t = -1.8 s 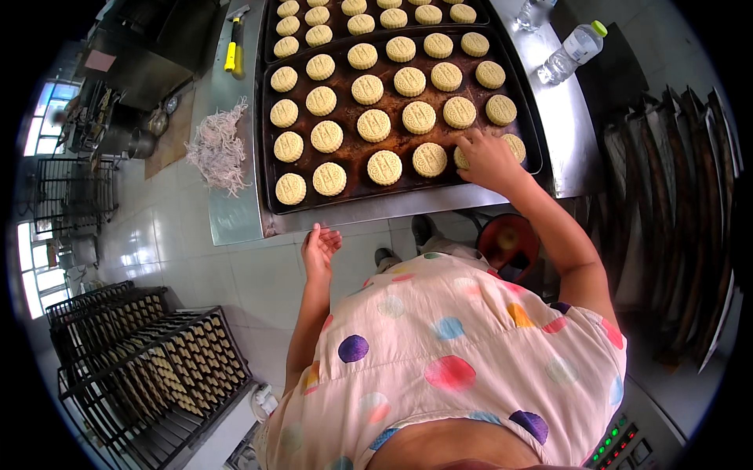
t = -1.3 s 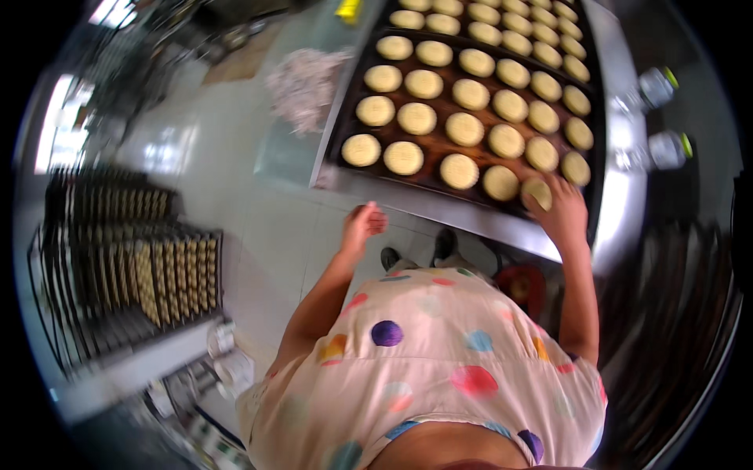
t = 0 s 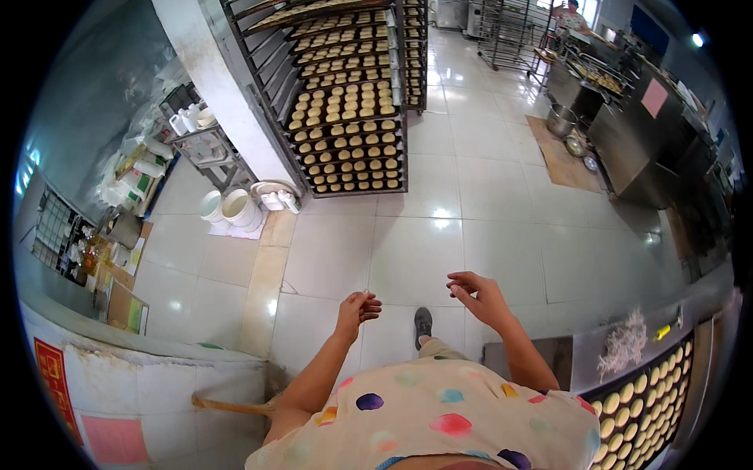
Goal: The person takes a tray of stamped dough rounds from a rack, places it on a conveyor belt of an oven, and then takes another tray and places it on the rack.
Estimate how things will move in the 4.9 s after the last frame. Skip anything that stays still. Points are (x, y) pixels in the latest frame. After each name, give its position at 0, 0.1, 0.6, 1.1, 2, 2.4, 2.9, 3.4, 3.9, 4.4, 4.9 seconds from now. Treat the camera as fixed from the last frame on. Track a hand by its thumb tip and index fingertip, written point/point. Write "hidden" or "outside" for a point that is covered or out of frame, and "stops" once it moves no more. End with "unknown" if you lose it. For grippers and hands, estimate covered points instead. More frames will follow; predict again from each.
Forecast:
black baking tray of stamped dough rounds: (312, 9) (312, 9) (312, 9) (312, 9) outside (262, 6) (315, 60) (364, 185) (342, 177) (338, 168) (327, 158)
stamped pale dough round: hidden hidden hidden hidden hidden (246, 10) (273, 68) (344, 149) (345, 143) (342, 136) (331, 124)
left hand: (365, 291)/(372, 296) (354, 267)/(361, 272) (302, 161)/(310, 165) (251, 44)/(256, 45) (249, 5)/(256, 5) (200, 37)/(221, 28) (275, 57)/(293, 56) (360, 111)/(376, 125) (385, 111)/(393, 126) (380, 111)/(386, 125) (369, 99)/(374, 116)
right hand: (458, 289)/(455, 278) (450, 261)/(445, 251) (422, 116)/(418, 111) (371, 2)/(371, 4) outside outside (372, 110)/(389, 101) (344, 321)/(369, 325) (260, 277)/(275, 295) (250, 252)/(264, 268) (250, 255)/(263, 258)

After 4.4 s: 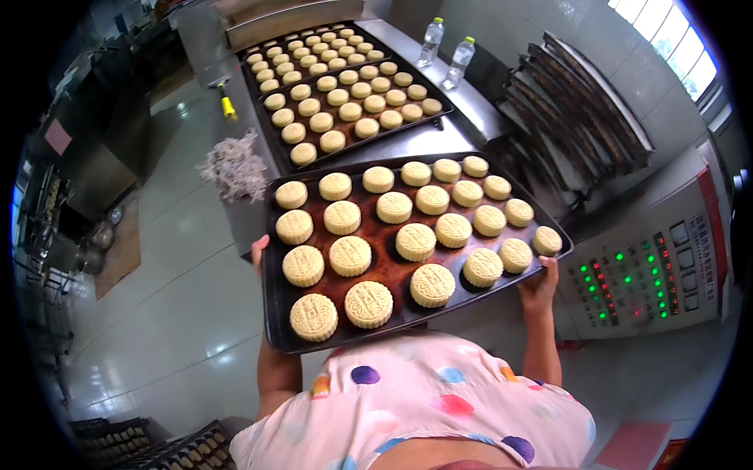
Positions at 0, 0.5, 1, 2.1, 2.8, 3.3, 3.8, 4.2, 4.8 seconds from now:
left hand: (267, 233)/(297, 213) (260, 236)/(302, 212) (281, 327)/(306, 320) (284, 314)/(299, 312) (286, 312)/(301, 309) stops
right hand: (542, 256)/(534, 241) (547, 238)/(534, 235) (517, 255)/(505, 254) (529, 225)/(515, 233) (526, 225)/(516, 233) (401, 261)/(393, 231) (354, 278)/(341, 256) (355, 273)/(348, 248) (536, 222)/(543, 221)

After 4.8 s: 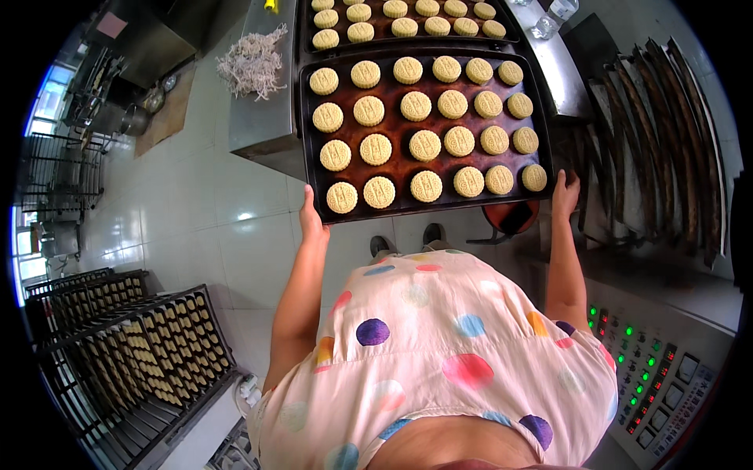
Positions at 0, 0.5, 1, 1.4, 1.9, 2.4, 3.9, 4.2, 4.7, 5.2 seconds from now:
left hand: (308, 186)/(324, 184) (301, 180)/(314, 179) (300, 177)/(308, 185) (303, 173)/(311, 185) (300, 174)/(307, 186) (298, 172)/(305, 182) (312, 171)/(318, 178) (311, 169)/(318, 176) stops
right hand: (561, 167)/(569, 169) (543, 163)/(539, 166) (540, 158)/(536, 160) (539, 155)/(534, 157) (537, 157)/(530, 158) (537, 155)/(530, 156) (545, 156)/(540, 163) stops

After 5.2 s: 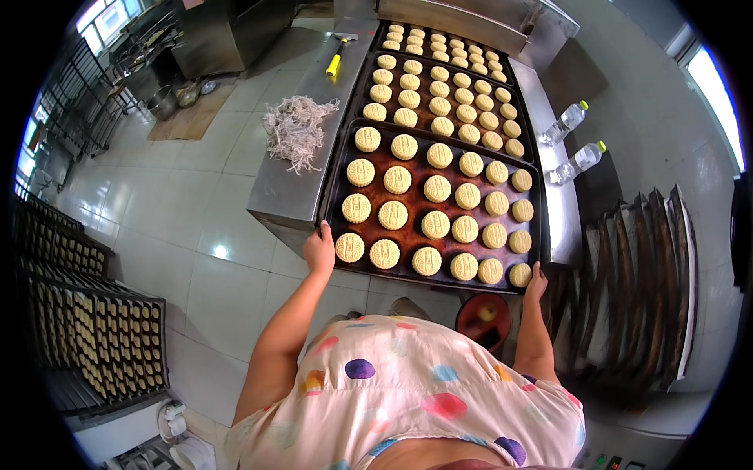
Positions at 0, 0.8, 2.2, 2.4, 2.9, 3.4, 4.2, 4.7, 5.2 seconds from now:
stamped pale dough round: (393, 215) (391, 214) (392, 215) (392, 215) (393, 215) (391, 215) (393, 211) (395, 196) (393, 199)
left hand: (324, 222)/(328, 237) (323, 221)/(323, 236) (323, 223)/(322, 237) (323, 223)/(322, 237) (323, 223)/(323, 237) (323, 223)/(323, 236) (305, 237)/(322, 243) (304, 219)/(319, 228) (302, 218)/(319, 226)

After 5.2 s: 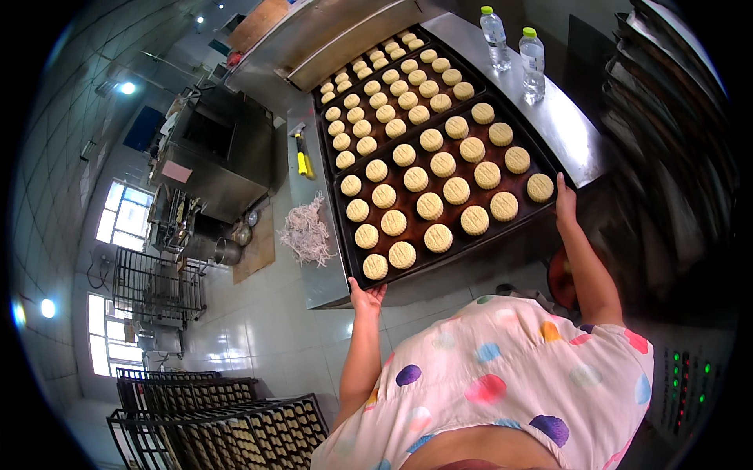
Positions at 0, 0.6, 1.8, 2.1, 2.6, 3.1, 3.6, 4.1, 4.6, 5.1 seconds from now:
black baking tray of stamped dough rounds: (435, 188) (439, 189) (433, 189) (433, 190) (432, 189) (430, 187) (428, 181) (425, 178) stops
left hand: (348, 277)/(368, 274) (349, 275)/(369, 270) (377, 284)/(377, 282) (377, 282)/(379, 282) (378, 278)/(383, 280) (379, 274)/(386, 279) (379, 270)/(387, 277) (377, 264)/(380, 267) (378, 264)/(381, 267) (375, 259)/(378, 261)
right hand: (560, 173)/(551, 185) (559, 171)/(554, 181) (540, 203)/(538, 207) (541, 203)/(538, 208) (541, 201)/(538, 205) (539, 197)/(536, 202) (537, 194)/(534, 202) (533, 188)/(533, 195) (534, 185)/(536, 193) (530, 182)/(531, 191)

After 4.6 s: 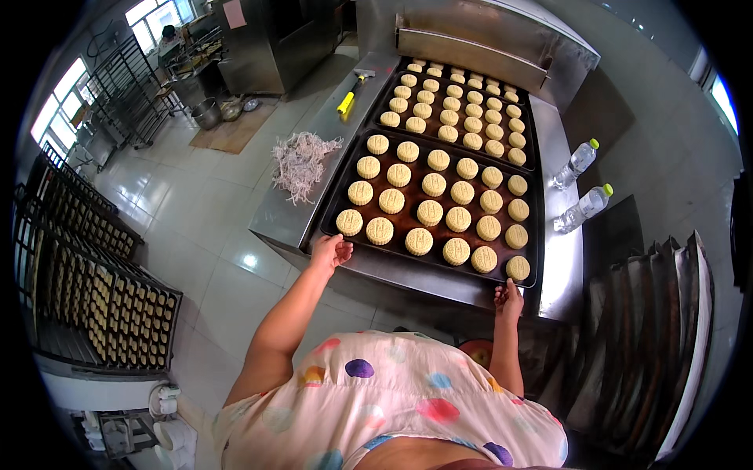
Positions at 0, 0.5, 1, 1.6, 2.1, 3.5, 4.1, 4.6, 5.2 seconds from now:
left hand: (341, 235)/(341, 239) (342, 228)/(343, 232) (341, 226)/(342, 230) (346, 262)/(350, 266) (285, 359)/(286, 363) (99, 378)/(102, 374) unknown
right hand: (511, 279)/(507, 285) (510, 275)/(505, 281) (508, 272)/(502, 279) (481, 275)/(469, 280) (390, 287)/(384, 295) (77, 290)/(82, 287) (41, 248)/(45, 248) (39, 244)/(41, 243) (47, 219)/(46, 227)

